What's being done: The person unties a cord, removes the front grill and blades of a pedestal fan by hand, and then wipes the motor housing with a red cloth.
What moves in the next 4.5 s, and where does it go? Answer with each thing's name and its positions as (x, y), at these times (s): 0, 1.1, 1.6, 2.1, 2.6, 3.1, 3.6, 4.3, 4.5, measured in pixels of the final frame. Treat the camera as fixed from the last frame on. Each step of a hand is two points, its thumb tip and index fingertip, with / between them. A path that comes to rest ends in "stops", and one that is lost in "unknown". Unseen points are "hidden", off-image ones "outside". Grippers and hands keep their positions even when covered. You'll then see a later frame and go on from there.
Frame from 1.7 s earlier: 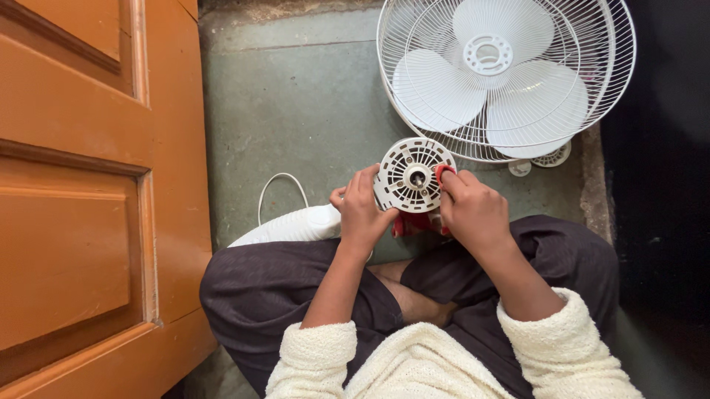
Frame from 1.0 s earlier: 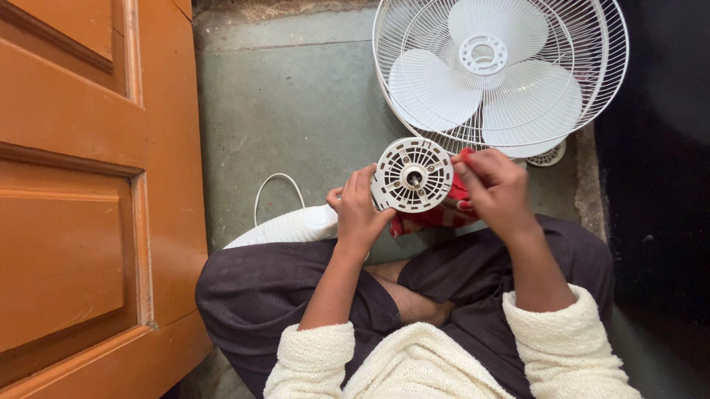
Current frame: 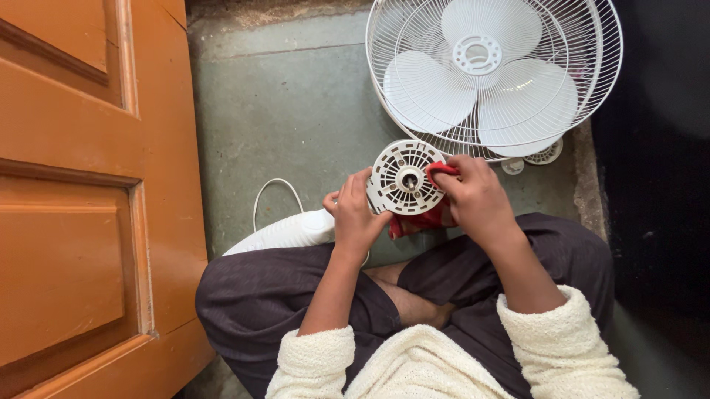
red cloth: (437, 195) (438, 171) (452, 177) (457, 191) (447, 187) (451, 189) (445, 199) stops
right hand: (449, 191)/(436, 174) (415, 195)/(440, 158) (420, 197)/(457, 171) (473, 183)/(467, 170) (411, 209)/(441, 176) (430, 205)/(433, 188) (423, 227)/(422, 213) (432, 208)/(431, 200) (444, 202)/(441, 194)

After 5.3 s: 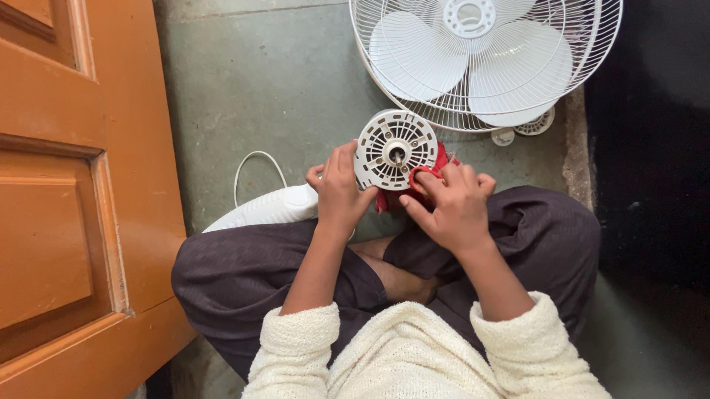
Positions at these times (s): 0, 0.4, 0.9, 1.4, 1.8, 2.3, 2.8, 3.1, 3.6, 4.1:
right hand: (405, 200)/(419, 181) (415, 179)/(421, 177) (422, 187)/(427, 177) (406, 188)/(409, 174) (416, 195)/(416, 178) (421, 186)/(420, 176) (414, 179)/(415, 167) (421, 187)/(421, 175) (423, 189)/(422, 175) (428, 180)/(427, 168)

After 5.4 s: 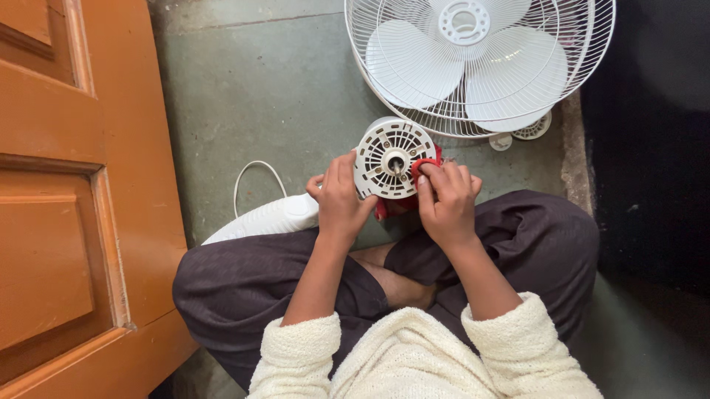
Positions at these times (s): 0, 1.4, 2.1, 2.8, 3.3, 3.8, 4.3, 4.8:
right hand: (421, 179)/(420, 168) (422, 175)/(420, 162) (425, 184)/(428, 167) (423, 187)/(427, 168) (431, 189)/(431, 171) (435, 183)/(434, 170) (423, 194)/(422, 180) (426, 198)/(423, 189)

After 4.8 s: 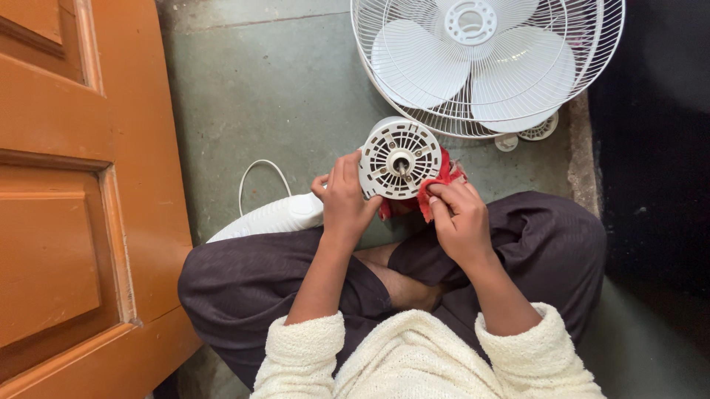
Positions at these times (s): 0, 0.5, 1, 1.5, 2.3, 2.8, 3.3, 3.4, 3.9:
right hand: (434, 197)/(431, 188) (426, 201)/(425, 187) (428, 205)/(423, 188) (420, 212)/(414, 191) (418, 217)/(410, 192) (428, 217)/(413, 195) (433, 215)/(417, 196) (436, 216)/(417, 194) (444, 207)/(430, 183)

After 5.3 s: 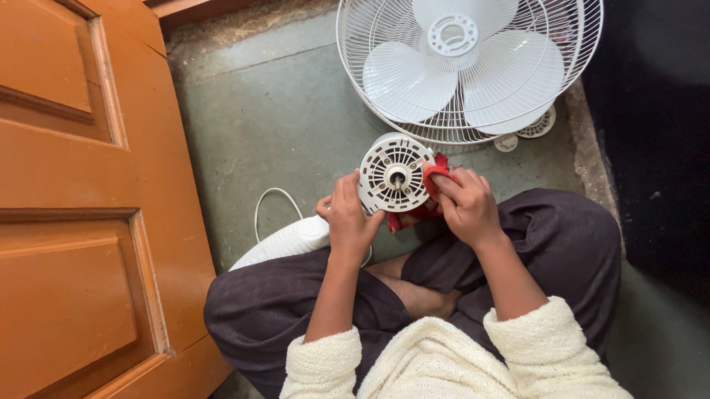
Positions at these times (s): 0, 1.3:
red cloth: (433, 183) (433, 198)
right hand: (442, 191)/(432, 177) (408, 219)/(407, 204)

